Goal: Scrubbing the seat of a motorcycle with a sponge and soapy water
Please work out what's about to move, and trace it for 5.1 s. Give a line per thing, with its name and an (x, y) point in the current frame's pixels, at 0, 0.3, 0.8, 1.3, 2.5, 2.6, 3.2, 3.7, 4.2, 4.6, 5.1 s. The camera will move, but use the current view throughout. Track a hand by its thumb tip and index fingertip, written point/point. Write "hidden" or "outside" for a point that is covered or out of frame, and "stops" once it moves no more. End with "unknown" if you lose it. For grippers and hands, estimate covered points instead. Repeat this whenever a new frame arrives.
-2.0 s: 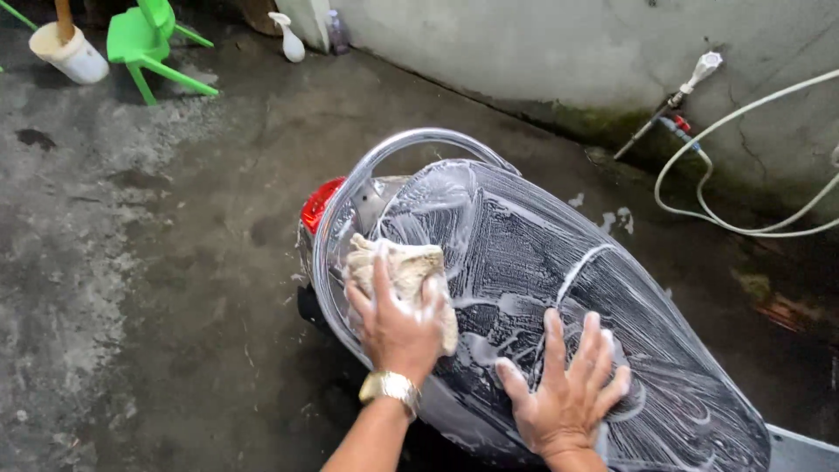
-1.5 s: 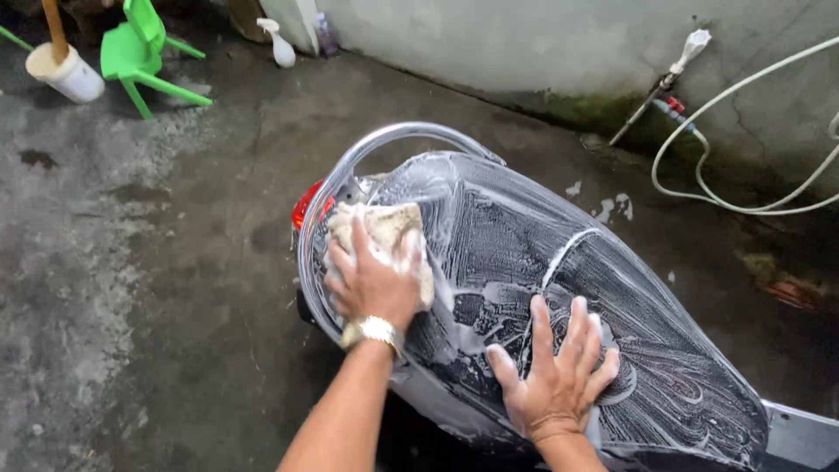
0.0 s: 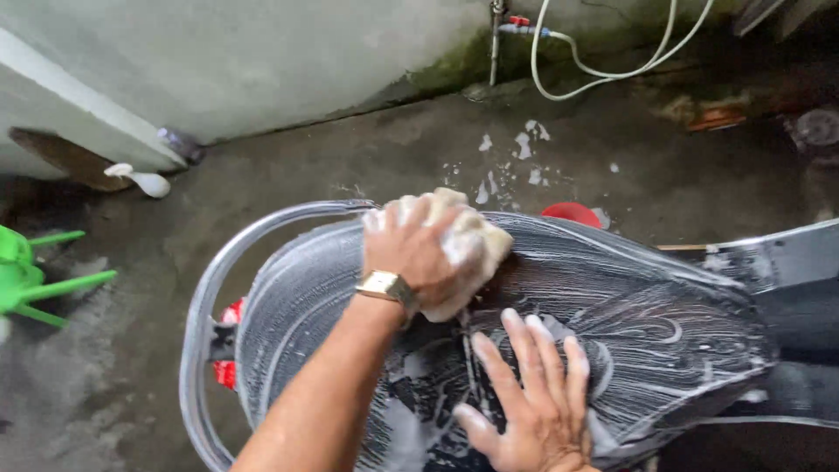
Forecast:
beige soapy sponge cloth: (452, 252) (303, 277) (290, 358) (330, 428) (302, 400) (332, 409) (323, 407) (359, 456) (446, 466) (459, 460) (650, 393)
left hand: (474, 240)/(448, 214) (321, 261)/(292, 227) (317, 357)/(263, 337) (346, 410)/(266, 416) (296, 393)/(257, 396) (317, 396)/(275, 403) (324, 406)/(279, 407) (331, 435)/(288, 444) (439, 453)/outside (497, 436)/(416, 458) (712, 418)/(682, 340)
right hand: (459, 408)/(483, 338) (463, 402)/(487, 336) (470, 398)/(490, 333) (475, 397)/(492, 333) (483, 383)/(498, 323) (486, 379)/(501, 321) (484, 379)/(499, 324) (482, 393)/(489, 352) (491, 380)/(503, 320) (503, 377)/(505, 319) (706, 439)/(705, 374)

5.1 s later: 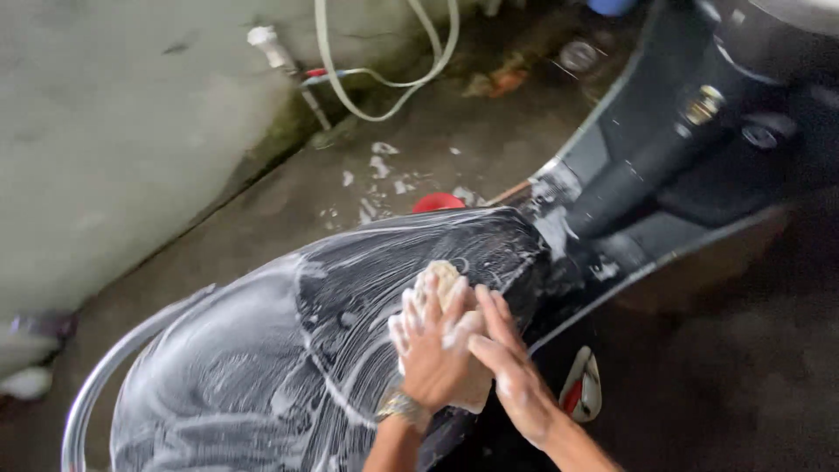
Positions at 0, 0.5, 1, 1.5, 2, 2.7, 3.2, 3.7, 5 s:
beige soapy sponge cloth: (448, 328) (483, 269) (495, 355) (546, 284) (525, 314) (507, 242) (486, 206) (355, 233) (540, 358)
left hand: (479, 323)/(460, 278) (403, 402)/(385, 331) (410, 393)/(390, 332) (374, 361)/(383, 338) (382, 363)/(384, 333) (383, 356)/(379, 336) (368, 332)/(374, 327) unknown
right hand: (473, 340)/(480, 293) (455, 284)/(510, 257) (483, 332)/(513, 301) (545, 261)/(556, 253) (537, 286)/(538, 281) (495, 215)/(494, 215) (456, 197)/(467, 208) (343, 227)/(363, 231) (546, 382)/(558, 377)

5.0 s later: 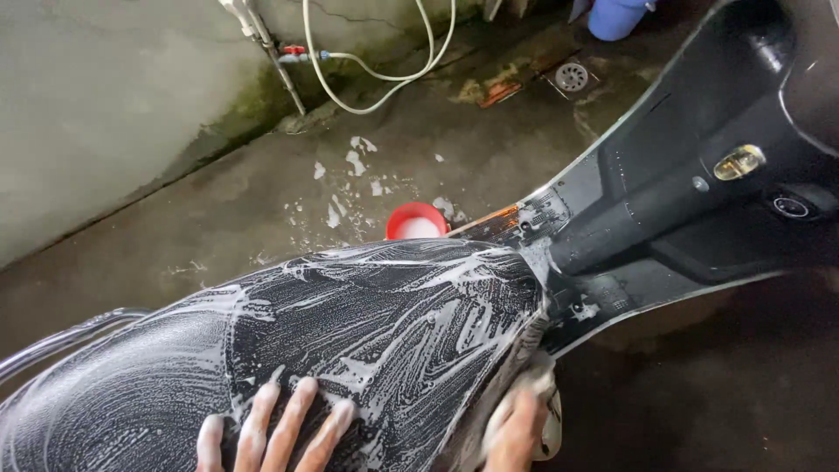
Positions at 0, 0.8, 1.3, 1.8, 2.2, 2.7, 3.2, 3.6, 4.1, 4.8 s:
beige soapy sponge cloth: (516, 409) (499, 409) (508, 395) (526, 362) (507, 333) (498, 291) (462, 284) (410, 275) (327, 284) (500, 282)
left hand: (345, 442)/(348, 395) (337, 439)/(347, 401) (352, 456)/(344, 402) (346, 462)/(340, 406) (345, 461)/(340, 405) (356, 466)/(339, 407) (329, 429)/(331, 410) (327, 422)/(325, 412) (334, 422)/(323, 410) (328, 415)/(324, 408)
right hand: (521, 438)/(534, 433) (518, 358)/(558, 339) (551, 334)/(557, 331) (534, 351)/(555, 345) (499, 320)/(523, 292) (483, 307)/(495, 268) (460, 301)/(465, 260) (375, 284)/(374, 243) (309, 291)/(316, 262) (497, 291)/(482, 254)

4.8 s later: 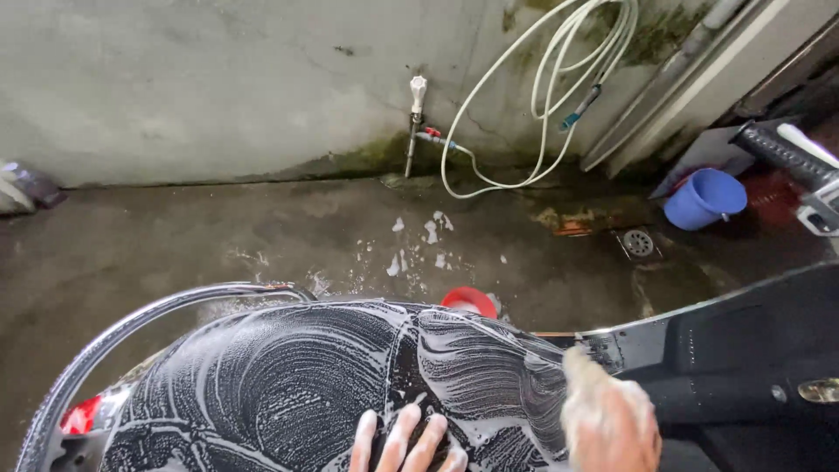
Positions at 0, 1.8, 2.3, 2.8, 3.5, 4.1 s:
beige soapy sponge cloth: (600, 400) outside outside outside (626, 425) (599, 410)
right hand: (596, 406)/(589, 368) outside outside outside (603, 425)/(630, 413) (594, 409)/(612, 396)

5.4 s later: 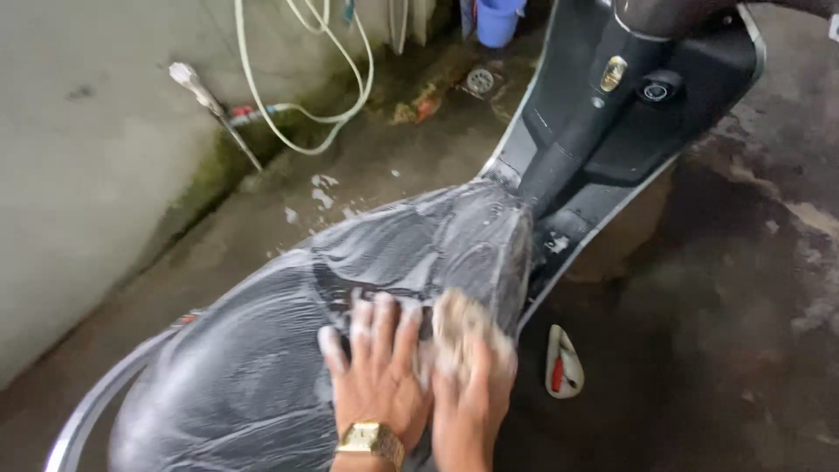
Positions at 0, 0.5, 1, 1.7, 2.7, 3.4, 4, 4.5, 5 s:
beige soapy sponge cloth: (465, 338) (409, 410) (427, 408) (409, 432) (406, 441) (403, 386) outside (199, 455) (203, 461)
left hand: (424, 355)/(410, 309) outside/(177, 428) (242, 454)/(185, 411) (215, 449)/(161, 422) (222, 439)/(185, 437) (175, 449)/(152, 468) (253, 440)/(220, 395) (184, 432)/(147, 413) (224, 439)/(149, 425)
right hand: (448, 354)/(481, 323) (408, 376)/(382, 406) (416, 396)/(401, 412) (406, 383)/(404, 391) (396, 400)/(415, 387) (337, 366)/(370, 322) (273, 453)/(231, 402) (326, 424)/(378, 310) (332, 447)/(377, 314)

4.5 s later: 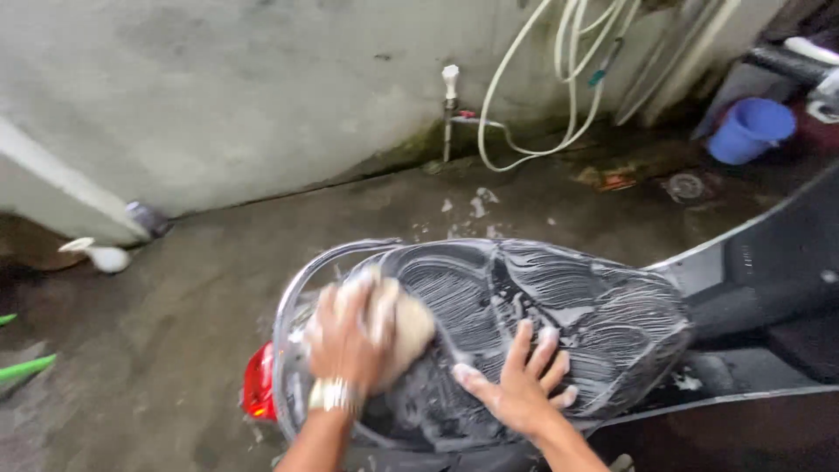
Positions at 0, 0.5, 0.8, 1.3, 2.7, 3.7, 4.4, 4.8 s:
beige soapy sponge cloth: (384, 330) (386, 336) (385, 335) (346, 334) (360, 297) (426, 247) (367, 275) (349, 329)
left hand: (388, 311)/(371, 285) (406, 332)/(370, 294) (408, 338)/(352, 304) (365, 336)/(313, 320) (372, 292)/(342, 275) (433, 234)/(399, 235) (369, 269)/(365, 266) (362, 326)/(331, 306)
right hand: (456, 371)/(528, 324) (454, 389)/(529, 325) (454, 385)/(529, 322) (452, 386)/(528, 323) (445, 393)/(526, 330) (452, 391)/(527, 321) (449, 384)/(524, 316) (447, 381)/(518, 316)

